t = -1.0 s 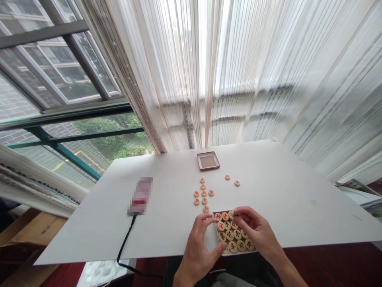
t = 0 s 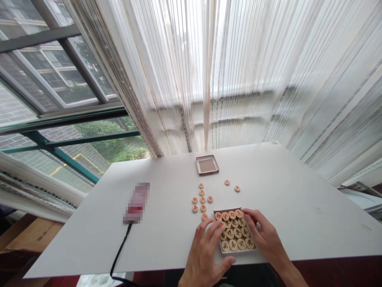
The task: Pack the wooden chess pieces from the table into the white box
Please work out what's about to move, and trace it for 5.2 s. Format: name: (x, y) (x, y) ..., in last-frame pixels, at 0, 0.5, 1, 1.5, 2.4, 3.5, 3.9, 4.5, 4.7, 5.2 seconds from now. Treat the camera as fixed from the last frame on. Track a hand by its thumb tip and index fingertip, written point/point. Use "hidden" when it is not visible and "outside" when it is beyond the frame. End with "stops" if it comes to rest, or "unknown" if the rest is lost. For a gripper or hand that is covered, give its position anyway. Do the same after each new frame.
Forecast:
round wooden chess piece with red character: hidden hidden hidden hidden (231, 224) (223, 234) stops
left hand: (232, 259)/(226, 227) (238, 250)/(233, 224) (238, 249)/(234, 226) (234, 249)/(230, 227) (227, 237)/(229, 226) (219, 235)/(221, 233) (219, 234)/(221, 234) (220, 235)/(220, 233) (223, 235)/(223, 234) (220, 230)/(221, 229)
right hand: (246, 217)/(241, 212) (238, 224)/(233, 217) (237, 221)/(233, 215) (239, 222)/(235, 214) (237, 231)/(232, 218) (226, 231)/(223, 231) (224, 231)/(227, 237) (236, 226)/(235, 228) (250, 221)/(250, 220) (253, 216)/(251, 215)

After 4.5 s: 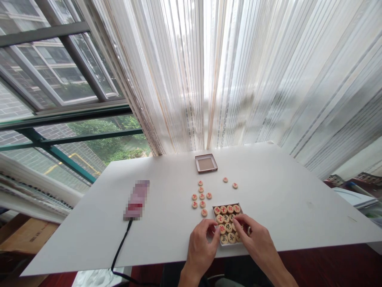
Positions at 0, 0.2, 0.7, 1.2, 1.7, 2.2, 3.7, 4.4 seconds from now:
round wooden chess piece with red character: (204, 213) (204, 213) (204, 213) (204, 213) (204, 213) (204, 214) (203, 217) (212, 221)
left hand: (219, 229)/(220, 227) (222, 229)/(222, 228) (219, 225)/(220, 223) (192, 201)/(193, 200) (201, 213)/(203, 211) (204, 220)/(206, 214) (203, 220)/(205, 217) (215, 221)/(213, 213)
right hand: (234, 220)/(233, 223) (248, 215)/(247, 215) (250, 211)/(249, 210) (249, 213)/(247, 212) (249, 213)/(247, 212) (252, 213)/(250, 211) (232, 225)/(226, 221) (229, 224)/(223, 220)

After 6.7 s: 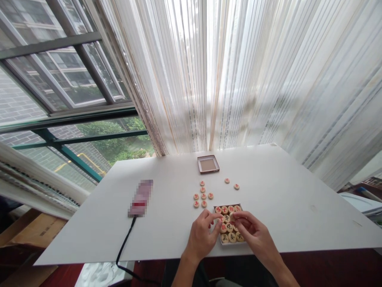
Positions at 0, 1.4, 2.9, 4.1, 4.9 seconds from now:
left hand: (221, 222)/(223, 216) (220, 225)/(222, 218) (215, 223)/(214, 216) (226, 237)/(227, 234) (225, 237)/(226, 230)
right hand: (236, 222)/(234, 216) (237, 225)/(233, 213) (245, 223)/(240, 212) (231, 212)/(228, 203) (235, 234)/(230, 233)

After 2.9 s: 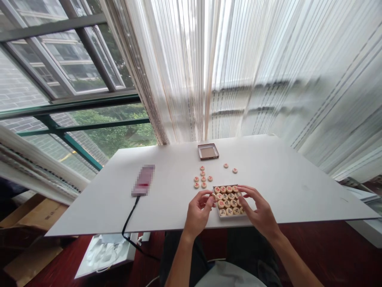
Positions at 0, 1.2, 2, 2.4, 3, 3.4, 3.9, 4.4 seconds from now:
left hand: (214, 197)/(213, 193) (224, 210)/(225, 208) (223, 211)/(223, 205) (219, 207)/(221, 204) (213, 201)/(216, 201) (203, 195)/(207, 193) (194, 173)/(194, 173) (203, 188)/(204, 182)
right hand: (241, 198)/(237, 189) (229, 191)/(226, 184) (232, 207)/(228, 206) (229, 211)/(223, 209) (227, 202)/(221, 201) (238, 188)/(234, 186) (228, 159)/(226, 159) (232, 160)/(230, 160)

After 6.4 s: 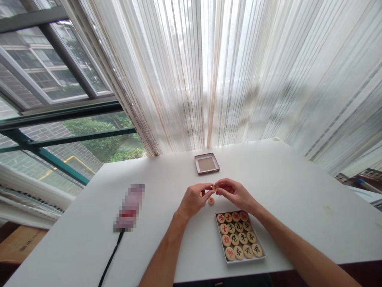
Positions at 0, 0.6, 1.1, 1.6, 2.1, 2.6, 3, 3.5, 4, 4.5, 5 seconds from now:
round wooden chess piece with red character: (215, 188) (216, 187) (215, 189) (214, 190) (215, 188) (220, 189) (232, 203) (236, 229) (230, 230) (231, 229) (215, 226)
left hand: (214, 193)/(216, 186) (213, 191)/(215, 184) (216, 192)/(213, 187) (213, 188)/(213, 189) (215, 191)/(215, 186) (204, 183)/(206, 181) (224, 231)/(224, 219) (224, 239)/(228, 232) (223, 236)/(227, 233) (222, 236)/(226, 232) (232, 253)/(229, 232)
right hand: (219, 191)/(216, 186) (219, 191)/(216, 184) (218, 193)/(215, 187) (218, 193)/(214, 189) (219, 192)/(215, 186) (218, 190)/(219, 188) (232, 204)/(233, 202) (238, 228)/(235, 232) (233, 227)/(234, 231) (236, 233)/(233, 231) (248, 227)/(244, 218)

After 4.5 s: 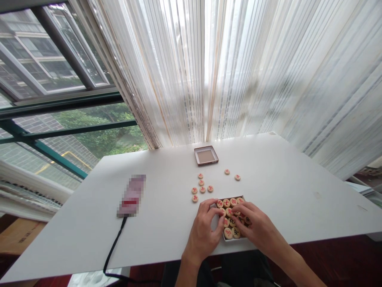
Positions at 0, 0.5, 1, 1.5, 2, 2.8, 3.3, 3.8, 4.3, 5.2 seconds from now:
white box of chess pieces: (235, 218) (235, 218) (227, 220) (221, 217) stops
round wooden chess piece with red character: (230, 212) (214, 210) stops
left hand: (222, 218)/(225, 215) (230, 233)/(228, 215) (224, 247)/(218, 212) (215, 241)/(209, 212) (222, 233)/(217, 210) (199, 174)/(203, 173) (202, 178)/(202, 175) (204, 175)/(204, 170) stops
right hand: (234, 216)/(231, 215) (245, 211)/(242, 204) (234, 206)/(231, 201) (241, 191)/(239, 187) (240, 196)/(236, 192) (216, 162)/(213, 163) (210, 173)/(207, 173) (209, 172)/(206, 170) (206, 170)/(203, 169) (206, 173)/(203, 169)

